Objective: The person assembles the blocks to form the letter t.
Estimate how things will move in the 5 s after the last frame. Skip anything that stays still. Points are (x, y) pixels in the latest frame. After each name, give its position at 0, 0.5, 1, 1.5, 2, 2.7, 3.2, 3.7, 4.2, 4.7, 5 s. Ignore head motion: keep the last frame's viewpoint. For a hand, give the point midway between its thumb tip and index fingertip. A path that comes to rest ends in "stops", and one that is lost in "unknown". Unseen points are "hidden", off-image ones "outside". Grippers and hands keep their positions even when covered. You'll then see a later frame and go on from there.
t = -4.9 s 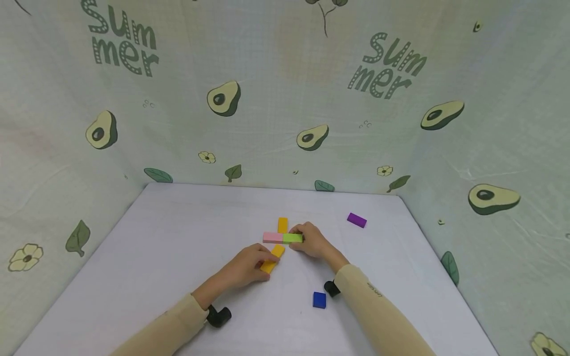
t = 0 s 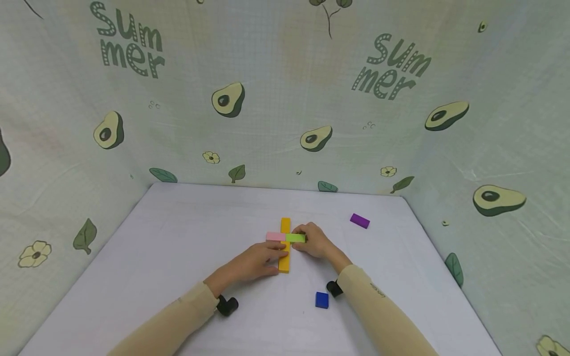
blue square block: (322, 300) (322, 300) (322, 300) (322, 300) (322, 300) (322, 300) (322, 300) (322, 300) (322, 300) (319, 297) (313, 291)
right hand: (294, 243) (294, 243) (294, 243) (294, 243) (304, 242) (324, 275) (325, 301) (324, 305) (325, 306) (321, 303) (315, 297)

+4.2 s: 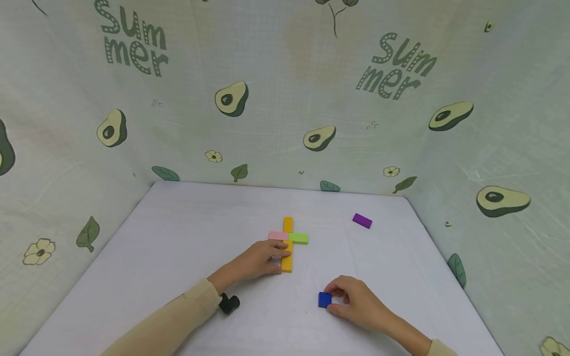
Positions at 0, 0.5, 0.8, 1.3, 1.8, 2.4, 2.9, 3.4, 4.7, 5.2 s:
blue square block: (325, 300) (321, 297) (316, 291) (303, 286) (296, 282) (293, 280) stops
right hand: (328, 306) (324, 303) (318, 297) (305, 292) (298, 288) (294, 286) stops

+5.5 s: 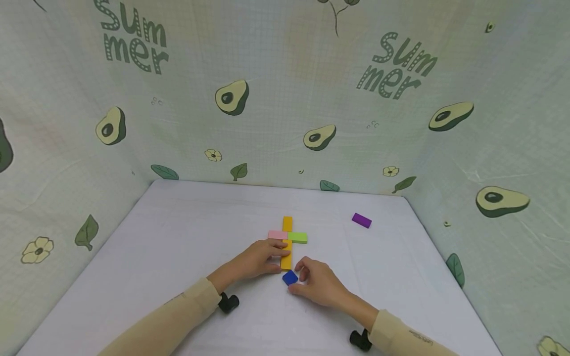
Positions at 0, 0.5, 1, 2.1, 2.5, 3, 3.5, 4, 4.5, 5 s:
purple rectangular block: (362, 220) (362, 220) (362, 220) (361, 219) (361, 219) (359, 224) (356, 228) (350, 233) (344, 240) (339, 249)
right hand: (293, 285) (319, 275) (351, 240) (367, 220) (367, 221) (364, 225) (361, 231) (355, 237) (349, 245) (343, 253)

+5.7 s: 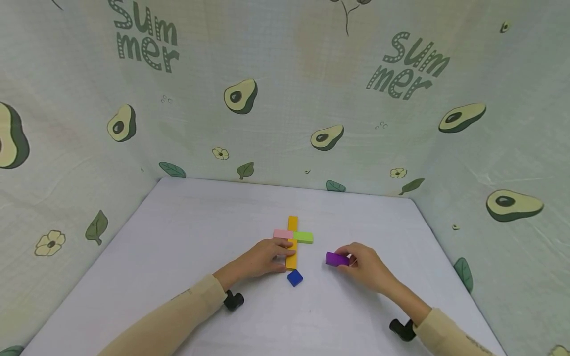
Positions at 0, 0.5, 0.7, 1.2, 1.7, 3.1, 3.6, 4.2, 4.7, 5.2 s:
purple rectangular block: (337, 260) (332, 265) (331, 267) (328, 271) (323, 276) (316, 285) stops
right hand: (341, 265) (336, 271) (334, 272) (331, 277) (325, 281) (317, 291) stops

